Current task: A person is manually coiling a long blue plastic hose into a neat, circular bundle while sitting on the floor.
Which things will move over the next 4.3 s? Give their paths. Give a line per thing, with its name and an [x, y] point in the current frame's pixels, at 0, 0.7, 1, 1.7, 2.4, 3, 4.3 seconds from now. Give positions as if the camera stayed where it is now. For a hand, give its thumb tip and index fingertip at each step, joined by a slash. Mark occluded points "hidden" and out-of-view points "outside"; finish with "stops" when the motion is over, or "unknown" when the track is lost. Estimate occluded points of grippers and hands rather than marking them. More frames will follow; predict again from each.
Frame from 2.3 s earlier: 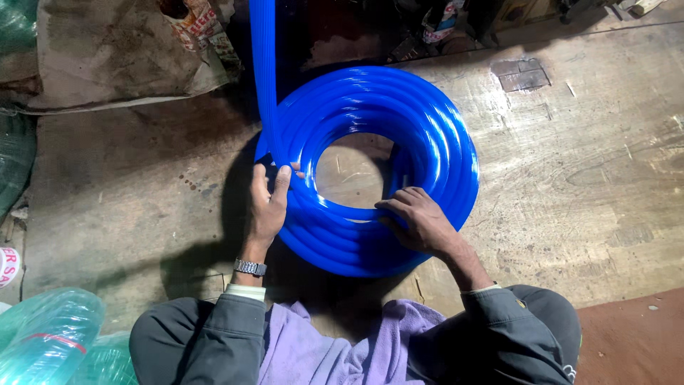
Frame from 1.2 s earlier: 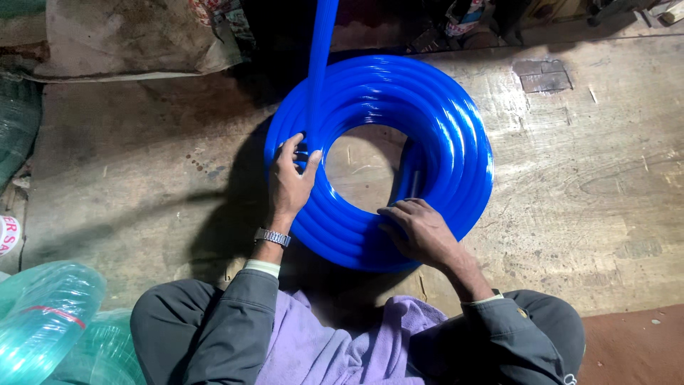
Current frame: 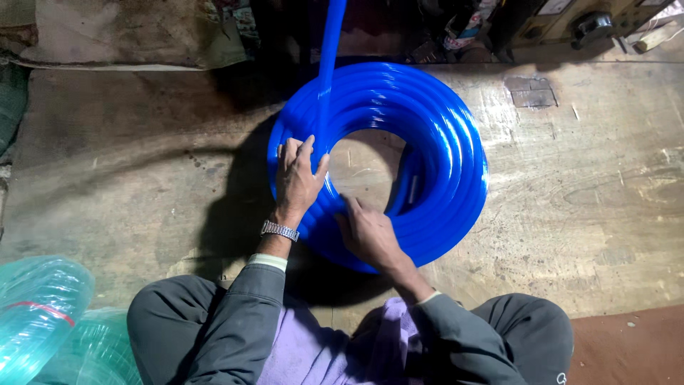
left hand: [327, 156]/[313, 137] [324, 156]/[326, 140] [324, 156]/[324, 140] [319, 158]/[322, 140] [319, 159]/[324, 144] [320, 158]/[325, 144] [318, 154]/[327, 139]
right hand: [337, 217]/[342, 199] outside outside [510, 35]/[531, 23] [488, 90]/[508, 76] [461, 120]/[481, 111] [451, 151]/[474, 146]

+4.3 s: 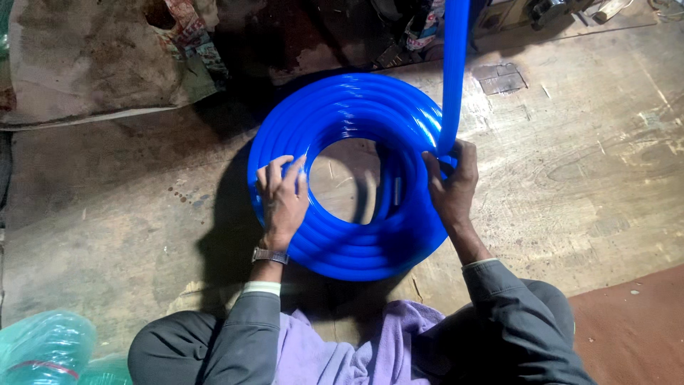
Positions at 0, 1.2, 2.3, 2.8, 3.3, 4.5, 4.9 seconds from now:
blue plastic hose: [351, 125] [367, 125] [355, 127] [384, 134] [373, 131] [368, 129] [368, 127]
left hand: [297, 174]/[304, 157] [311, 187]/[307, 165] [312, 165]/[310, 150] [401, 89]/[397, 56] [289, 173]/[309, 159] [304, 197]/[298, 176] [299, 192]/[291, 180]
right hand: [424, 151]/[445, 143] [439, 160]/[457, 153] [441, 164]/[455, 155] [443, 170]/[455, 152] [424, 174]/[426, 168] [416, 189]/[430, 169] [415, 187]/[430, 168]

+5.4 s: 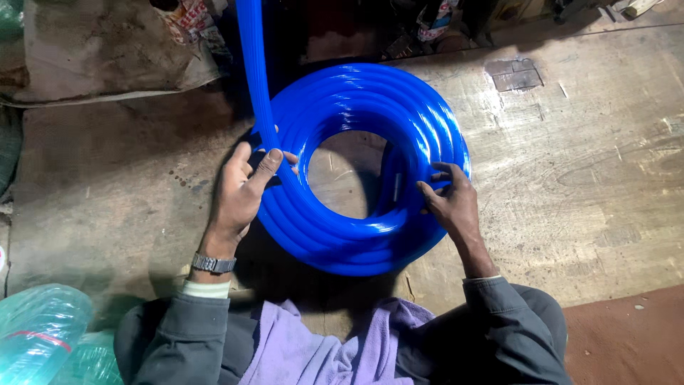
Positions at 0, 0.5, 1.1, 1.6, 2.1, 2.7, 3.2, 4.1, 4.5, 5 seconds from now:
blue plastic hose: [360, 118] [353, 119] [348, 120] [343, 122] [343, 122] [327, 124] [346, 122] [339, 123] stops
left hand: [281, 147]/[279, 151] [284, 146]/[281, 159] [295, 149]/[284, 155] [295, 147]/[277, 130] [295, 152]/[286, 133] [294, 151]/[288, 133] [295, 150]/[298, 137] stops
right hand: [412, 184]/[430, 166] [409, 183]/[428, 166] [414, 173]/[425, 163] [429, 166]/[439, 161] [371, 17]/[384, 16] outside unknown

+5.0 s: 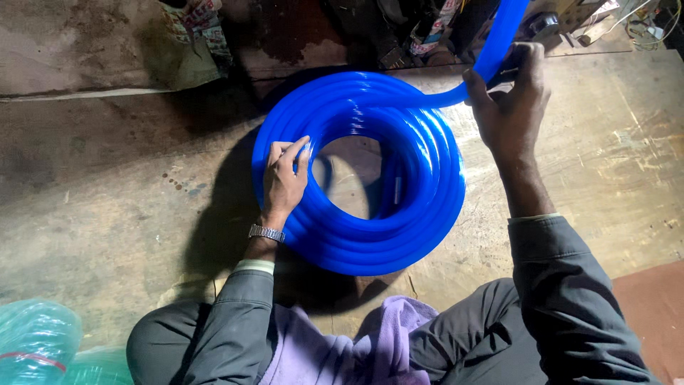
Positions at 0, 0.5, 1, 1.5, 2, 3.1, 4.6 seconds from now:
blue plastic hose: [359, 123] [360, 123] [365, 123] [372, 121] [381, 125] [399, 129] [411, 143]
left hand: [306, 152]/[307, 137] [306, 151]/[308, 136] [307, 152]/[310, 136] [309, 157]/[310, 141] [314, 167]/[311, 153] unknown
right hand: [468, 73]/[500, 62] [464, 99]/[491, 95] [464, 119]/[491, 117] [461, 137]/[487, 136] [462, 152]/[485, 154] [444, 184]/[458, 179] [445, 196]/[446, 184]

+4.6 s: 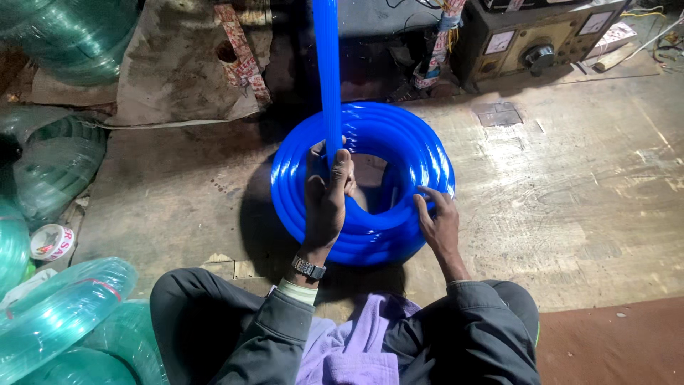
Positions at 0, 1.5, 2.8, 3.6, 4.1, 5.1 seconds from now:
blue plastic hose: [363, 142] [362, 142] [351, 138] [346, 139] stops
left hand: [341, 154]/[346, 143] [314, 174]/[337, 171] [314, 176]/[308, 202] [296, 164]/[289, 164] [296, 167]/[291, 165] [299, 168]/[293, 165]
right hand: [415, 196]/[418, 187] [417, 201]/[423, 189] [402, 207]/[418, 189] [379, 227]/[380, 210] [359, 237]/[351, 227] [341, 234]/[334, 220]

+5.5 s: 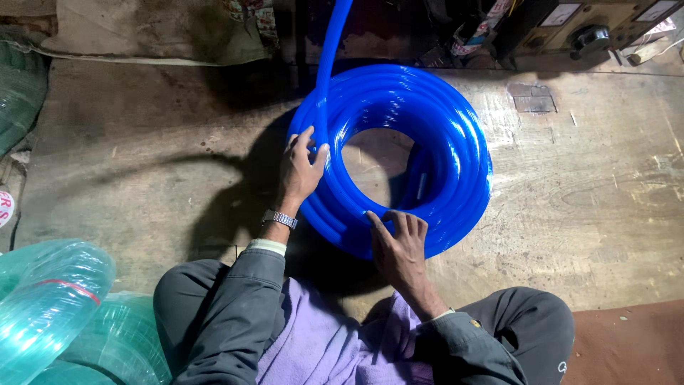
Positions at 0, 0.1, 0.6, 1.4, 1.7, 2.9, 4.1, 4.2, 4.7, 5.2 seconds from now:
left hand: [325, 145]/[312, 127] [328, 147]/[313, 128] [331, 147]/[318, 125] [327, 146]/[326, 128] stops
right hand: [375, 230]/[369, 214] [374, 227]/[370, 214] [401, 52]/[395, 33] outside outside [510, 46]/[528, 28] [506, 76]/[517, 59] [505, 80]/[517, 63] [500, 95]/[512, 82] [489, 117]/[501, 106]

